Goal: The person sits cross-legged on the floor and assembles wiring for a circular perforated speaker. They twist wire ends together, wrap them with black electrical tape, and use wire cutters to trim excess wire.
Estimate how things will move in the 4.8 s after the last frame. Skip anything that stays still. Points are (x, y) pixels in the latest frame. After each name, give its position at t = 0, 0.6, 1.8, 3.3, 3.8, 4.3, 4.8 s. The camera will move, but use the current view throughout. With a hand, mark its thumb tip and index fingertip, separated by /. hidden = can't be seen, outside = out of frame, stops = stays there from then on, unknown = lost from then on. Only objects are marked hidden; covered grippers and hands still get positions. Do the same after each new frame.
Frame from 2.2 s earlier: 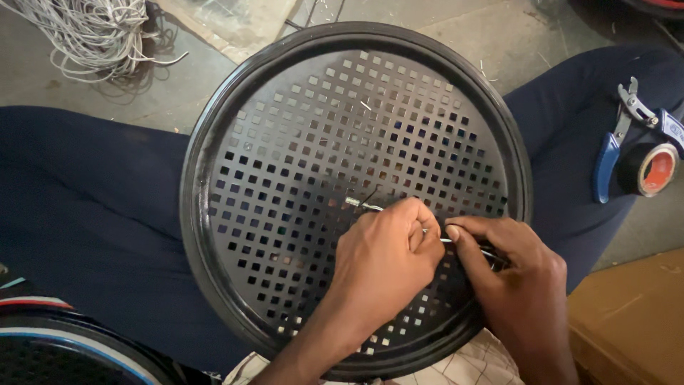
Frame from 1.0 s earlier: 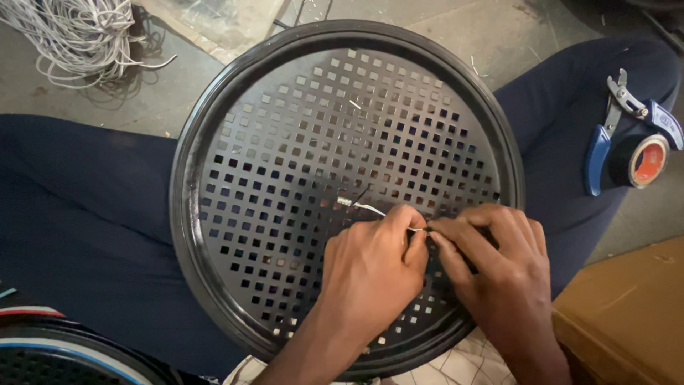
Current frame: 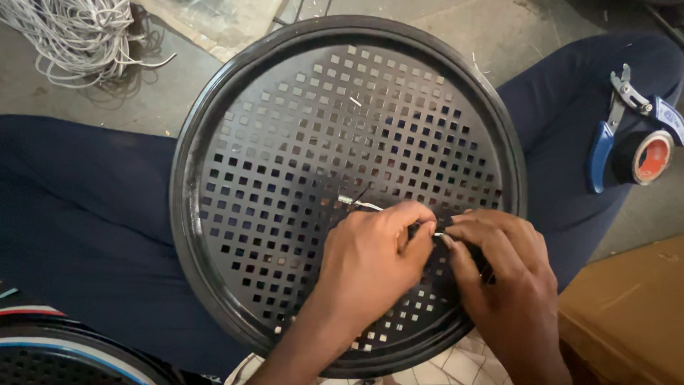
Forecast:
right hand: (457, 244)/(458, 231) (463, 233)/(465, 221) (455, 238)/(461, 230) (462, 244)/(472, 225) (443, 246)/(449, 235) (455, 236)/(463, 222) (449, 236)/(448, 225)

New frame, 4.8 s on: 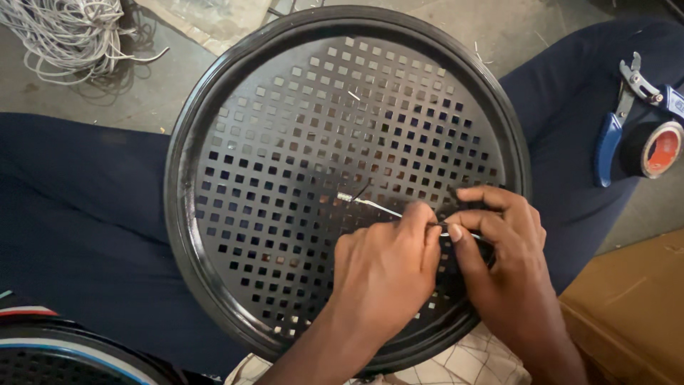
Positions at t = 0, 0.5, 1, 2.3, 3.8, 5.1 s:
left hand: (438, 230)/(423, 230) (437, 230)/(424, 229) (439, 227)/(435, 218) (439, 239)/(432, 236) (436, 232)/(430, 229) (425, 249)/(437, 217)
right hand: (454, 234)/(453, 222) (442, 257)/(447, 232) (459, 240)/(468, 222) (459, 245)/(476, 206) (465, 228)/(463, 215) (460, 225)/(462, 216)

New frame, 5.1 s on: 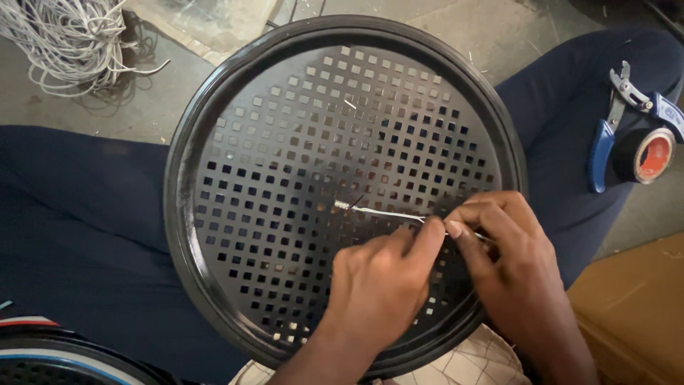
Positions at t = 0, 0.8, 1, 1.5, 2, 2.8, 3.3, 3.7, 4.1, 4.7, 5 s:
black electrical tape roll: (645, 156) (634, 160) (650, 160) (652, 169) (459, 239) (447, 233) (450, 240) (464, 244) (464, 248) (560, 194) (598, 173)
white speaker wire: (445, 229) (458, 233) (460, 234) (454, 236) (472, 253) stops
left hand: (422, 254)/(434, 222) (419, 247)/(422, 246) (421, 246)/(426, 245) (427, 253)/(430, 238) (448, 245)/(458, 221) (460, 279)/(448, 249) (482, 293)/(462, 248) (501, 289)/(473, 256) (539, 292)/(498, 239) (500, 332)/(453, 301) (471, 307)/(444, 261)
right hand: (456, 229)/(458, 221) (666, 122)/(674, 121) (613, 157)/(679, 138) (629, 180)/(663, 174) (496, 234)/(465, 226) (499, 241)/(502, 235) (489, 247)/(487, 214) (550, 239)/(546, 239) (515, 256)/(543, 250) (542, 317)/(559, 284) (577, 290)/(607, 258)

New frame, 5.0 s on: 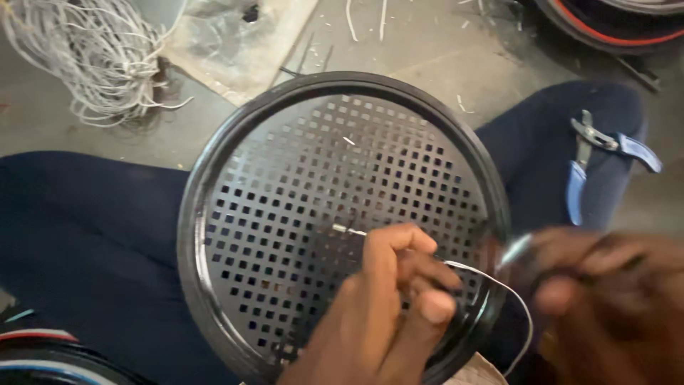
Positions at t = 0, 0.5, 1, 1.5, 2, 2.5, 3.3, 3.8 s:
black electrical tape roll: (555, 196) (606, 168) (613, 160) (637, 174) (604, 173) (596, 172) stops
white speaker wire: (454, 264) (451, 267) (448, 260) (445, 256) (444, 256) (442, 258) (423, 258) (418, 256)
left hand: (440, 304)/(422, 269) (399, 286)/(423, 264) (407, 279)/(414, 266) (404, 274)/(413, 258) (405, 269)/(414, 256) (411, 260)/(416, 247) (410, 263)/(404, 248) (405, 260)/(398, 252)
right hand: (543, 297)/(567, 268) (581, 193)/(616, 185) (600, 212)/(632, 183) (612, 199)/(629, 194) (609, 207)/(610, 201) (458, 275)/(496, 249) (431, 268)/(467, 242) (427, 266)/(454, 245)

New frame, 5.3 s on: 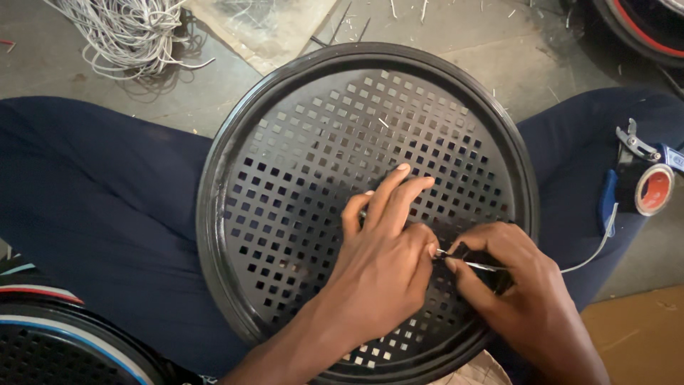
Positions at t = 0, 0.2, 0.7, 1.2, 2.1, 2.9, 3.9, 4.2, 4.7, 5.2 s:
white speaker wire: (447, 255) (447, 254) (473, 262) (472, 256) (586, 259) (590, 261) (461, 259) (463, 258) (462, 258) (594, 262)
short strip of black tape: (450, 253) (451, 252) (452, 242) (447, 236) (444, 226) (443, 248) (448, 259) (447, 259) (446, 259) (455, 248)
left hand: (425, 254)/(424, 255) (425, 254)/(424, 255) (426, 253)/(425, 252) (428, 251)/(427, 253) (431, 248)/(425, 241) (432, 249)/(426, 246) (434, 251)/(436, 244) (431, 250)/(435, 242) (430, 254)/(443, 239) (436, 250)/(445, 240)
right hand: (459, 273)/(466, 246) (461, 271)/(470, 245) (453, 259)/(467, 236) (456, 256)/(463, 226) (452, 256)/(454, 243) (453, 264)/(455, 247) (447, 274)/(456, 249) (450, 269)/(459, 248) (449, 275)/(456, 248) (466, 264)/(471, 252)

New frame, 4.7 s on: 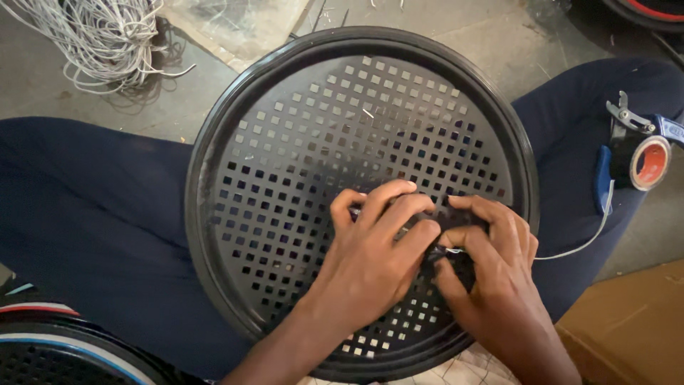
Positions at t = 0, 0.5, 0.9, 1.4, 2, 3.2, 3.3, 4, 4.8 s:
white speaker wire: (452, 250) (584, 245) (447, 239) (442, 239) (432, 232) (459, 241) (458, 243) (479, 251) (482, 251)
short strip of black tape: (436, 252) (443, 241) (446, 236) (447, 238) hidden hidden (449, 243) (450, 235) hidden
left hand: (419, 248)/(429, 232) (423, 244)/(431, 234) (427, 249)/(432, 237) (439, 242)/(431, 237) (438, 236)/(433, 234) (441, 242)/(441, 235) (442, 243)/(439, 237) stops
right hand: (441, 268)/(446, 240) (457, 256)/(459, 243) (465, 246)/(468, 238) (464, 241)/(465, 228) (449, 248)/(455, 233) (456, 252)/(464, 243) (457, 255)/(465, 250) (463, 248)/(468, 235) (460, 242)/(472, 215)

